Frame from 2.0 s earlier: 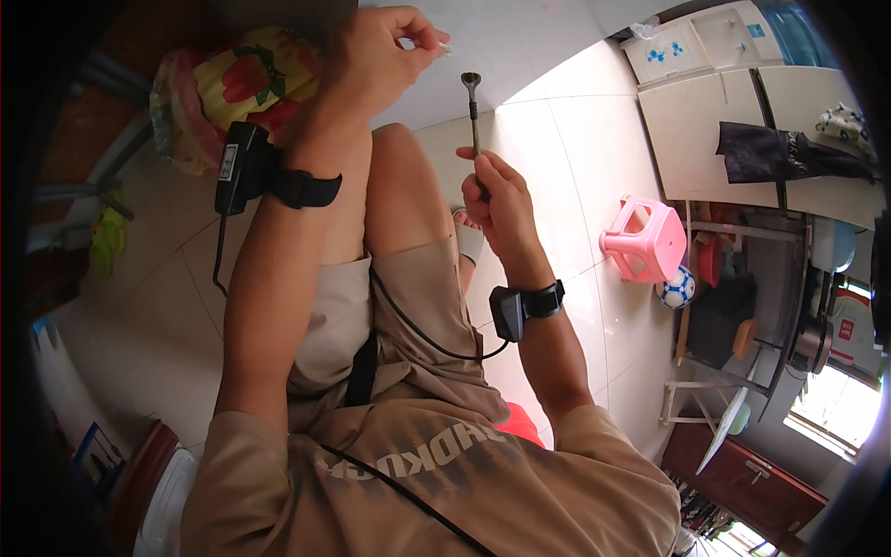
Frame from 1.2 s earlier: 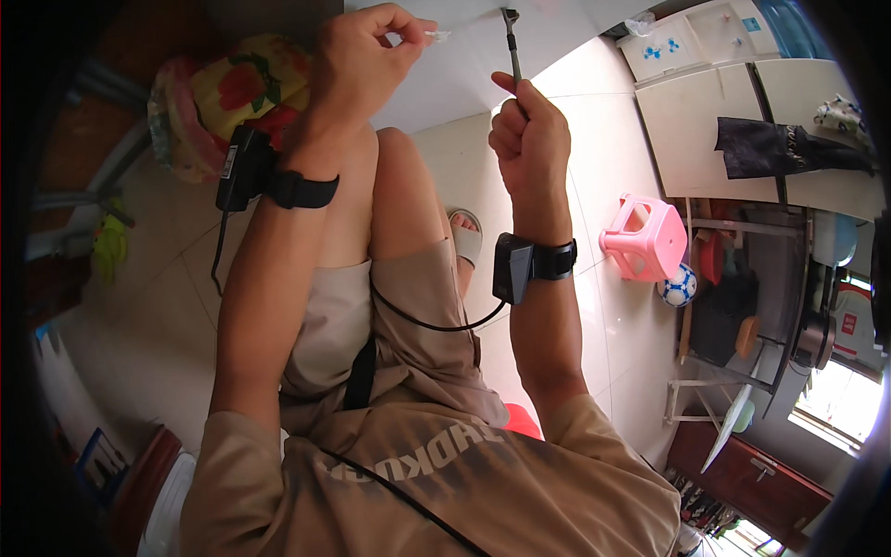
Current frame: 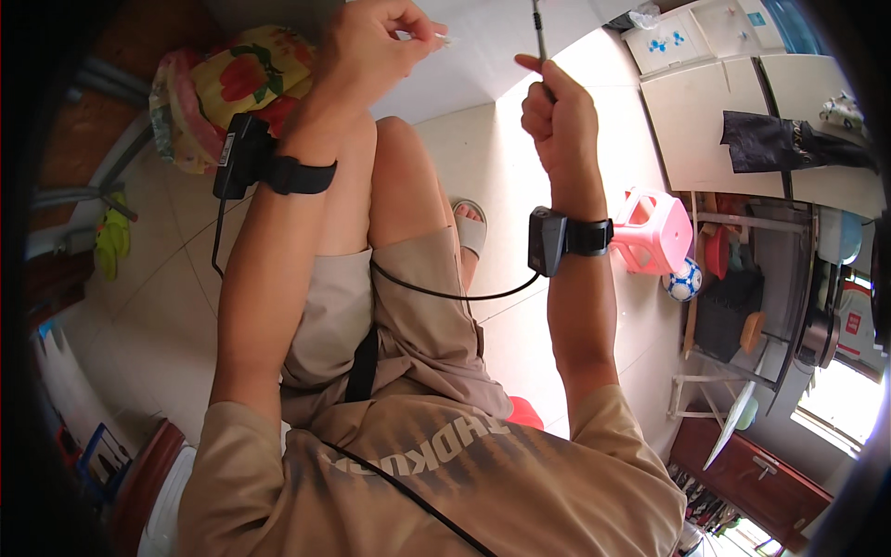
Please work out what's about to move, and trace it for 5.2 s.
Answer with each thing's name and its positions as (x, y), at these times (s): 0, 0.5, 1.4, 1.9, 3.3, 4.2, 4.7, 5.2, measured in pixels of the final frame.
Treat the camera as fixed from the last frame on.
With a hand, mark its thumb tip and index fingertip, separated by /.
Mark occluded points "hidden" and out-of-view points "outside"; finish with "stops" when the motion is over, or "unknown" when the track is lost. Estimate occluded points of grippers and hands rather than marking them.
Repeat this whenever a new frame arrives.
metal scraper tool with gray handle: (540, 39) (546, 32) (491, 112) (498, 75) (473, 44) (462, 71) (419, 124) (453, 117)
small crumpled white tissue: (441, 38) (447, 45) (436, 40) (434, 21) (432, 12) (437, 9) (416, 9) (368, 20)
left hand: (436, 42)/(420, 48) (441, 42)/(427, 50) (428, 42)/(414, 47) (422, 27)/(414, 31) (422, 17)/(419, 21) (422, 13)/(419, 18) (407, 14)/(400, 20) (364, 25)/(354, 29)
right hand: (550, 65)/(520, 62) (552, 57)/(520, 54) (503, 132)/(478, 133) (506, 106)/(478, 100) (475, 80)/(447, 73) (467, 99)/(442, 98) (435, 163)/(404, 161) (472, 185)/(425, 180)

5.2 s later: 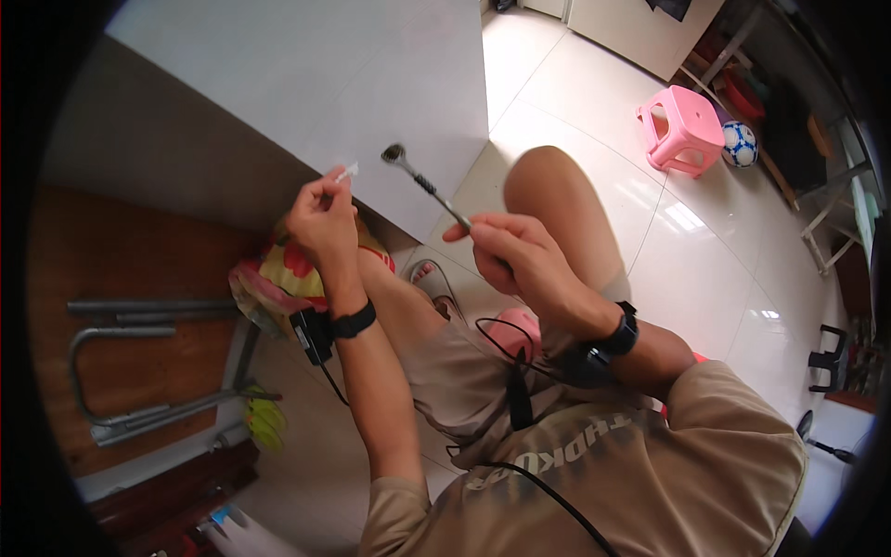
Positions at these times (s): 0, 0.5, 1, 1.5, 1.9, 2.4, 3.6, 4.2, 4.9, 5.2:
metal scraper tool with gray handle: (436, 196) (480, 156) hidden hidden hidden (462, 171) (494, 39) (442, 120) hidden hidden
small crumpled white tissue: (347, 173) (357, 168) outside hidden hidden hidden hidden hidden (424, 221) (437, 230)
left hand: (347, 177)/(344, 184) (349, 176)/(342, 185) outside outside (424, 43)/(427, 48) (375, 183)/(379, 187) (447, 228)/(444, 228) (463, 262)/(469, 258) (426, 223)/(428, 220) (434, 232)/(436, 229)
right hand: (479, 226)/(453, 244) (520, 192)/(524, 189) (469, 216)/(462, 218) (417, 174)/(409, 176) (429, 159)/(418, 163) (470, 156)/(469, 164) (495, 74)/(503, 80) (456, 126)/(464, 127) (461, 79)/(460, 79) (460, 75)/(455, 71)

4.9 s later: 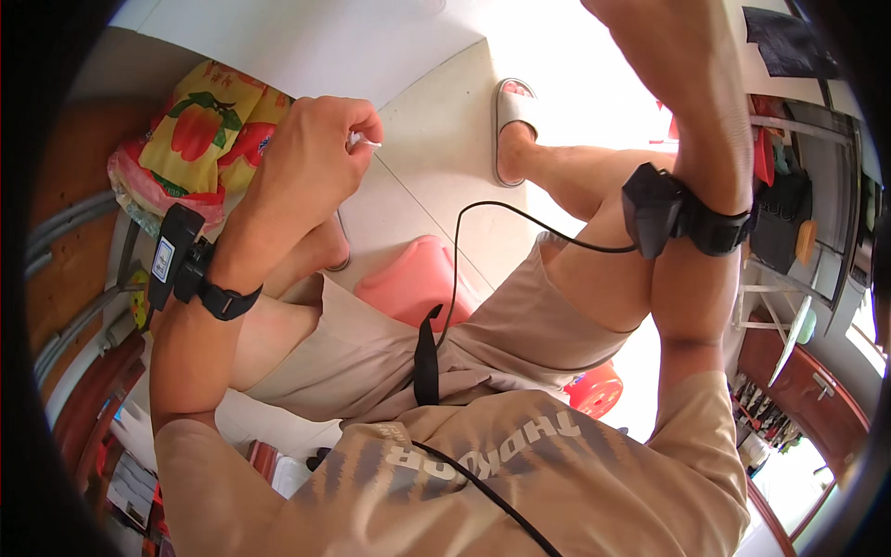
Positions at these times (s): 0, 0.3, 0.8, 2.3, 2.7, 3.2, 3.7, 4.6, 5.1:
metal scraper tool with gray handle: hidden hidden hidden hidden (377, 52) (386, 65) (400, 69) (402, 60) (394, 68)
small crumpled white tissue: (361, 139) (376, 158) hidden hidden hidden hidden hidden hidden hidden
left hand: (362, 143)/(367, 138) (371, 160)/(374, 155) (393, 216)/(411, 210) (399, 261)/(415, 263) (413, 326)/(436, 321) (396, 326)/(422, 324) (387, 305)/(431, 308) (387, 304)/(426, 302) (397, 300)/(437, 303)
right hand: outside outside outside outside (488, 10)/(482, 23) (449, 55)/(476, 51) (449, 63)/(477, 57) (462, 38)/(473, 59) (450, 49)/(466, 65)

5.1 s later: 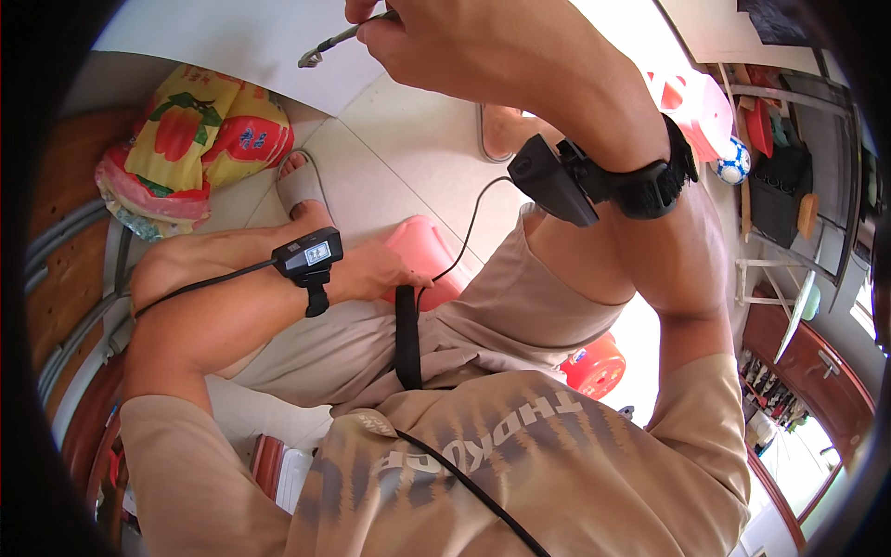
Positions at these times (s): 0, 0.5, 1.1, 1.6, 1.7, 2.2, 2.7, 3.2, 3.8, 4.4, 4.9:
metal scraper tool with gray handle: (347, 35) outside outside outside outside outside outside outside outside outside outside
left hand: (387, 280)/(428, 281) (376, 220)/(390, 216) (323, 196)/(356, 153) (311, 115)/(326, 108) (307, 82)/(324, 73) (318, 20)/(327, 11) (331, 20)/(341, 4) (347, 21)/(351, 13) (358, 42)/(368, 31) (343, 15)/outside (348, 11)/outside
right hand: (403, 9)/(422, 24) outside outside outside outside outside outside outside outside outside outside

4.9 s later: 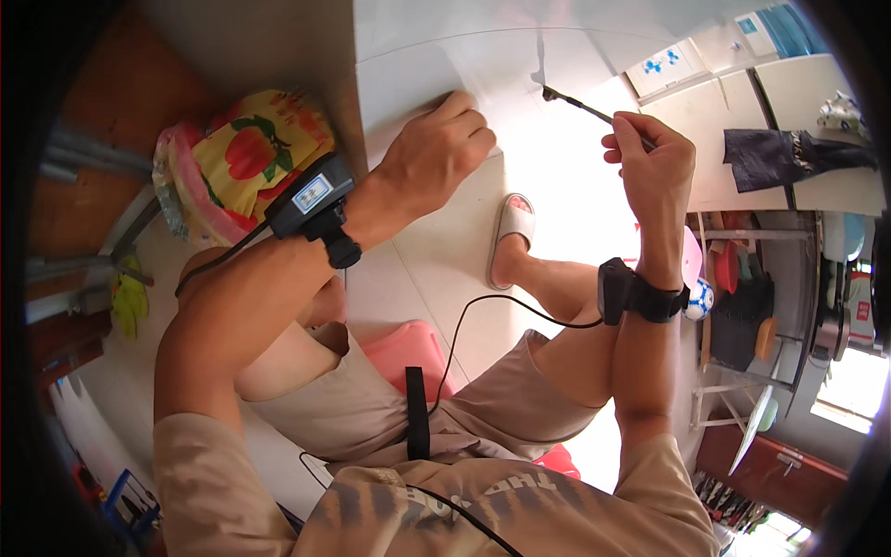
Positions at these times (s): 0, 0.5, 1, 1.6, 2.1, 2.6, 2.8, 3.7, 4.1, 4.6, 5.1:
metal scraper tool with gray handle: (594, 113) (622, 111) (641, 105) (633, 107) (661, 103) (657, 104) (650, 102) (644, 104) (601, 117) (518, 138) (557, 94)
small crumpled white tissue: hidden hidden hidden hidden hidden hidden hidden hidden hidden (470, 147) (527, 75)
left hand: (466, 149)/(477, 144) (471, 157)/(489, 159) (474, 175)/(488, 178) (461, 179)/(477, 187) (461, 192)/(475, 200) (457, 191)/(473, 199) (456, 189)/(472, 196) (457, 181)/(473, 188) (461, 150)/(477, 153) (484, 160)/(494, 138) (472, 139)/(486, 111)
right hand: (626, 120)/(622, 119) (644, 119)/(635, 122) (659, 121)/(649, 120) (657, 122)/(647, 121) (672, 122)/(662, 118) (668, 120)/(660, 114) (666, 120)/(656, 114) (661, 115)/(653, 112) (619, 132)/(605, 123) (500, 132)/(489, 138) (538, 73)/(544, 88)

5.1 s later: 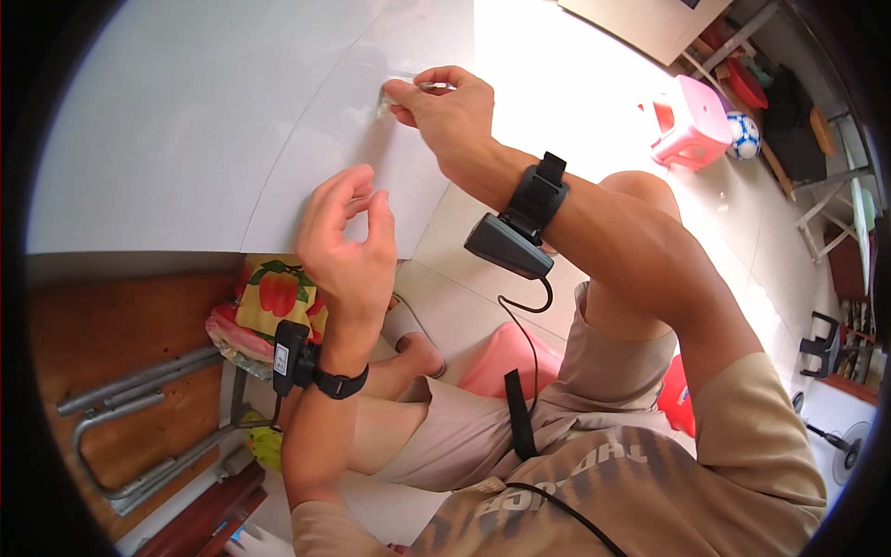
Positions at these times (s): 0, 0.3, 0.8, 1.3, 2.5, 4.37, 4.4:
metal scraper tool with gray handle: (422, 86) (404, 80) (384, 130) (385, 171) (331, 169) (357, 31) (349, 33)
small crumpled white tissue: (384, 99) (345, 124) (339, 150) (339, 213) (290, 226) hidden hidden
left hand: (378, 196)/(367, 169) (358, 194)/(356, 179) (352, 195)/(332, 167) (347, 226)/(333, 207) (292, 228)/(284, 217) unknown
right hand: (389, 90)/(410, 92) (352, 99)/(376, 97) (341, 149)/(364, 147) (350, 215)/(372, 200) (379, 280)/(402, 276) (343, 155)/(366, 154) (339, 160)/(361, 156)

